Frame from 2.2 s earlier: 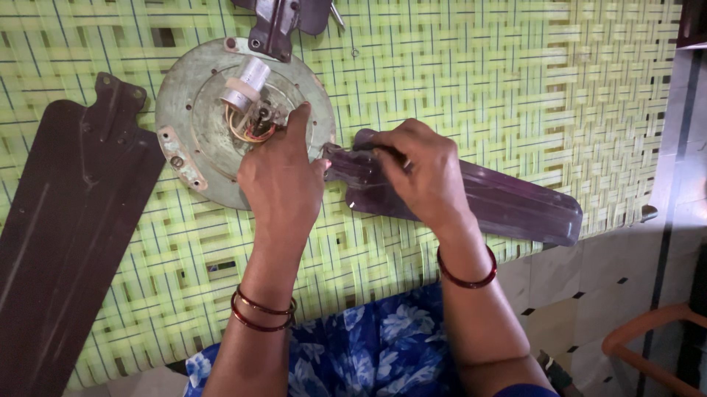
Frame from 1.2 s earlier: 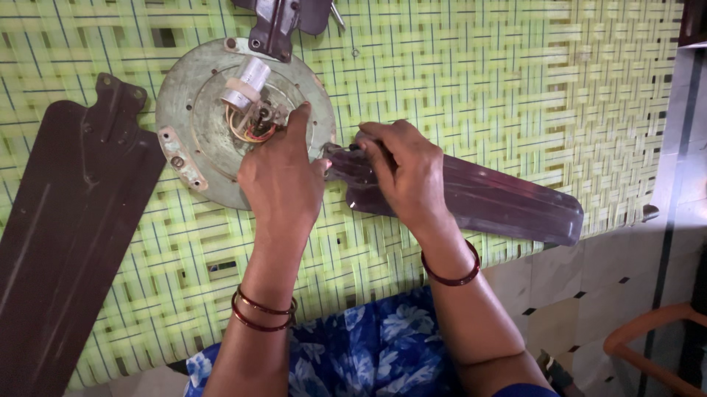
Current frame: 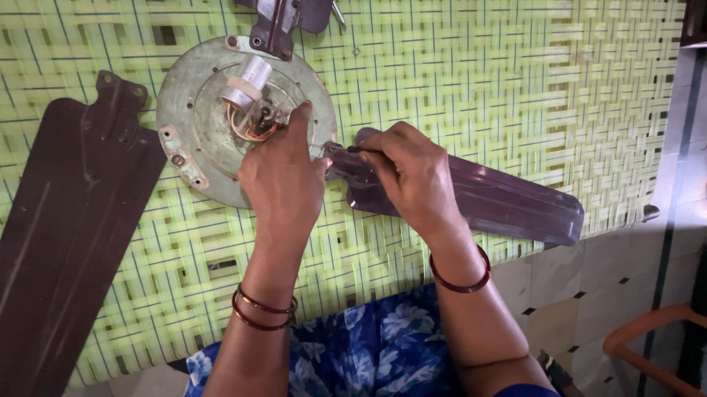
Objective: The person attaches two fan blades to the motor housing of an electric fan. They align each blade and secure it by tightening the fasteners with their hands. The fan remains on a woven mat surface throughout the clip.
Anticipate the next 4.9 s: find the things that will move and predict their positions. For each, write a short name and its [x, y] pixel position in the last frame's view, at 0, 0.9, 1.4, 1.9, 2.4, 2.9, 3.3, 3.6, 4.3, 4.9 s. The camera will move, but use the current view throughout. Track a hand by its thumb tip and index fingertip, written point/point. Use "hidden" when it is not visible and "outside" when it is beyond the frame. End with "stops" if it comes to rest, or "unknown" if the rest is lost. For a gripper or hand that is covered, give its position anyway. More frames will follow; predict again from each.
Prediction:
small metal spanner: [362, 150] [366, 145] [396, 154] [395, 154] [395, 154] [365, 149] [365, 154] [368, 158] [381, 143] [391, 151]
right hand: [364, 154]/[364, 143] [362, 137]/[365, 133] [377, 151]/[380, 142] [376, 151]/[378, 144] [375, 151]/[378, 146] [368, 153]/[364, 139] [352, 154]/[359, 143] [345, 152]/[363, 149] [364, 136]/[380, 140] [370, 144]/[373, 135]

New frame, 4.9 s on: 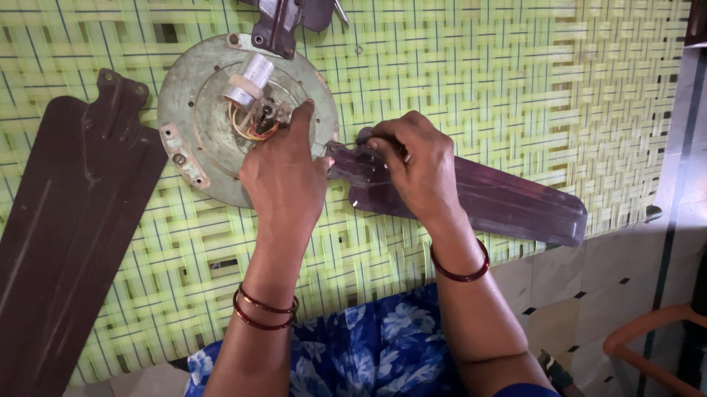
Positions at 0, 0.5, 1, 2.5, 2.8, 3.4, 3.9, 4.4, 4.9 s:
small metal spanner: [392, 149] [363, 149] [361, 150] [367, 152] [366, 160] [388, 146] [389, 149] [360, 151] [353, 152]
right hand: [371, 142]/[374, 133] [372, 153]/[363, 138] [363, 155]/[360, 140] [349, 148]/[362, 141] [344, 148]/[363, 145] [366, 142]/[377, 138] [364, 147]/[368, 137] [369, 159]/[356, 137] [365, 163]/[353, 145]

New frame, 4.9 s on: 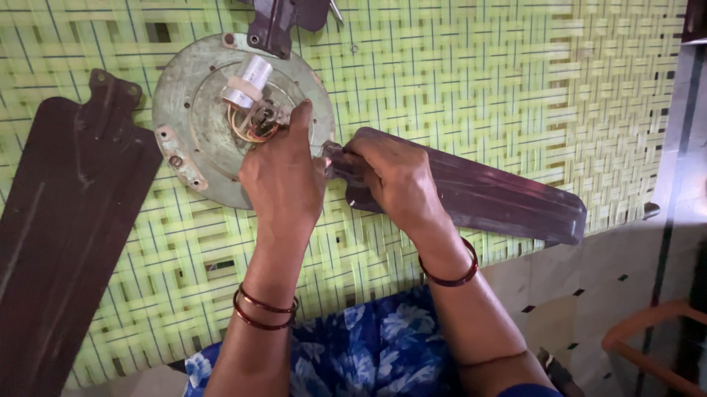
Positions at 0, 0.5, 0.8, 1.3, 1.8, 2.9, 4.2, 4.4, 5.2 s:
round grey-green fan motor housing: [244, 119] [244, 119] [244, 119] [244, 119] [244, 119] [244, 119] [264, 110] [303, 98] [317, 92]
dark brown fan blade: [462, 193] [462, 193] [462, 193] [462, 193] [462, 193] [462, 193] [481, 174] [509, 151] [525, 144]
dark brown fan blade with white streak: [279, 13] [279, 13] [279, 13] [279, 13] [279, 13] [279, 13] [291, 3] outside outside
small metal spanner: [351, 152] [355, 152] [359, 152] [372, 148] [371, 152] [369, 152] hidden hidden [407, 98]
left hand: [320, 160]/[304, 102] [319, 159]/[301, 101] [314, 156]/[301, 101] [323, 162]/[304, 101] [324, 163]/[303, 102] [314, 160]/[303, 104] [187, 145]/[183, 159] [236, 133]/[231, 146] [189, 103]/[280, 92]
right hand: [363, 162]/[351, 145] [348, 147]/[356, 145] [347, 147]/[355, 145] [360, 136]/[366, 137] [363, 148]/[359, 134] [357, 137]/[362, 140] [366, 165]/[367, 131] [398, 149]/[404, 111] [417, 118]/[406, 91]

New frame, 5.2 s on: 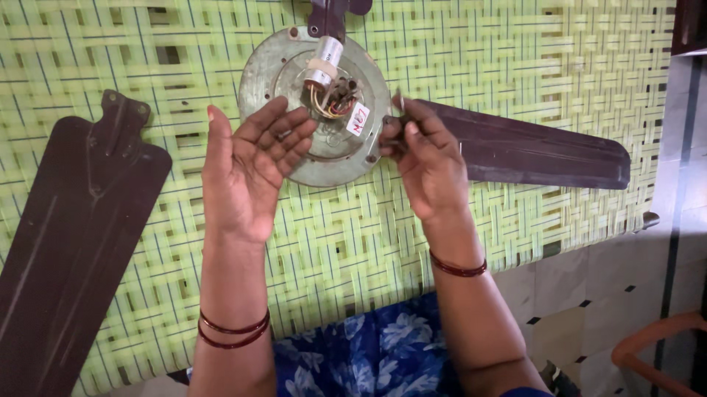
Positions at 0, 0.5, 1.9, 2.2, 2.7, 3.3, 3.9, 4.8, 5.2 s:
round grey-green fan motor housing: [316, 105] [316, 105] [320, 105] [308, 107] [312, 109] [333, 125] [345, 130] [290, 120] [286, 120]
dark brown fan blade: [511, 149] [511, 149] [511, 149] [511, 149] [511, 149] [528, 62] outside outside outside
dark brown fan blade: [75, 248] [75, 248] [67, 258] [58, 262] [70, 239] [72, 245] [72, 245] [59, 289] [52, 292]
dark brown fan blade with white streak: [331, 11] [331, 11] [331, 11] [331, 11] [331, 11] outside [67, 71] [25, 97] [24, 96]
small metal spanner: [401, 110] [346, 182] [386, 151] [399, 149] [408, 151] hidden hidden hidden hidden
left hand: [208, 113]/[287, 104] [306, 127]/[337, 131] [178, 177]/[77, 140] [188, 158]/[117, 111] [260, 121]/[227, 92] [309, 163]/[312, 181] [359, 205]/[354, 203] [220, 211]/[149, 155] [223, 210]/[140, 161]
right hand: [411, 128]/[400, 104] [333, 174]/[329, 152] [367, 133]/[365, 120] [386, 122]/[387, 114] [397, 122]/[397, 115] [397, 121]/[396, 118] [415, 130]/[417, 123] [375, 69]/[371, 62] [399, 60]/[394, 58]

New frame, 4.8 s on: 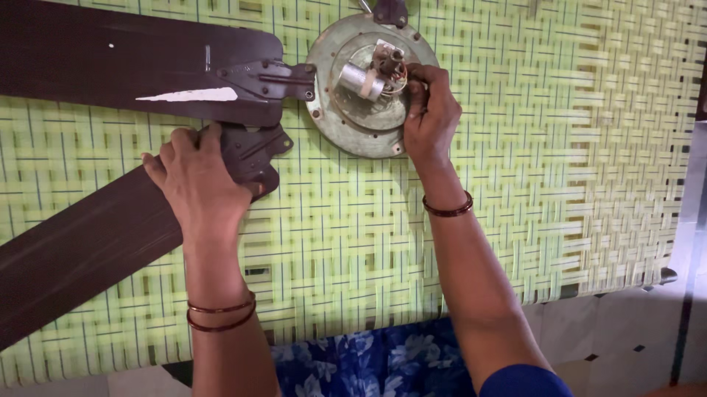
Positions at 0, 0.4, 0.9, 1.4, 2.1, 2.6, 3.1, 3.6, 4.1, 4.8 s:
round grey-green fan motor housing: [370, 86] [368, 85] [369, 82] [369, 82] [369, 82] [369, 82] [369, 82] [369, 82] [366, 61] [337, 90]
dark brown fan blade: [390, 10] [385, 10] [380, 5] [380, 5] [380, 5] [380, 5] hidden hidden hidden outside
dark brown fan blade: [116, 234] [111, 235] [124, 241] [152, 248] [178, 229] [250, 202] [368, 132] [392, 104] [436, 90] [412, 103]
small metal spanner: hidden hidden [446, 172] [412, 183] [366, 197] [398, 172] [433, 146] hidden hidden hidden
left hand: [261, 190]/[212, 131] [264, 190]/[204, 134] [278, 202]/[217, 153] [304, 205]/[264, 157] [317, 142]/[304, 139] [274, 157]/[253, 150] [329, 129]/[327, 129] [379, 138]/[363, 136] [374, 58]/[356, 10] [339, 78]/[322, 59]
right hand: [419, 77]/[416, 71] [438, 73]/[434, 71] [432, 151]/[423, 149] [413, 151]/[407, 167] [336, 205]/[322, 195] [399, 147]/[393, 171] [407, 138]/[399, 152] [440, 123]/[436, 143] [481, 114]/[470, 153] [459, 113]/[455, 143]

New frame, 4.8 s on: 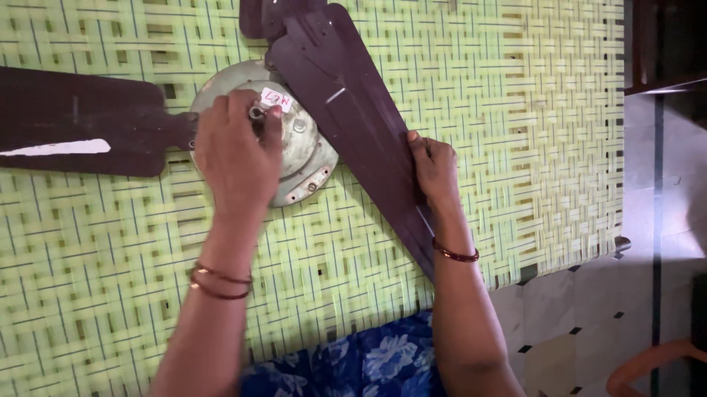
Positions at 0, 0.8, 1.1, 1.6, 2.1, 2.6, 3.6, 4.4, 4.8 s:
round grey-green fan motor housing: [268, 132] [271, 120] [267, 118] [268, 122] [271, 123] [271, 123] [271, 134] stops
dark brown fan blade: [261, 15] [225, 14] [213, 14] [215, 15] [218, 14] [221, 14] [253, 22] [249, 29] [245, 31]
dark brown fan blade: [362, 127] [379, 120] [382, 109] [411, 97] [432, 169] [439, 174] [454, 207] stops
dark brown fan blade with white streak: [80, 121] [76, 209] [73, 219] [69, 223] [70, 223] [73, 219] [66, 182] [67, 200] [65, 207]
left hand: [279, 114]/[257, 99] [314, 160]/[250, 92] [311, 158]/[240, 97] [331, 181]/[327, 156] [341, 186]/[340, 152] [351, 198]/[361, 158] [341, 219]/[331, 165] stops
right hand: [412, 131]/[414, 158] [424, 124]/[430, 158] [429, 120]/[433, 152] [462, 102]/[467, 139] [465, 149]/[468, 159] [461, 103]/[463, 106] [361, 164]/[359, 150] [348, 162]/[354, 152] [344, 158]/[350, 152]

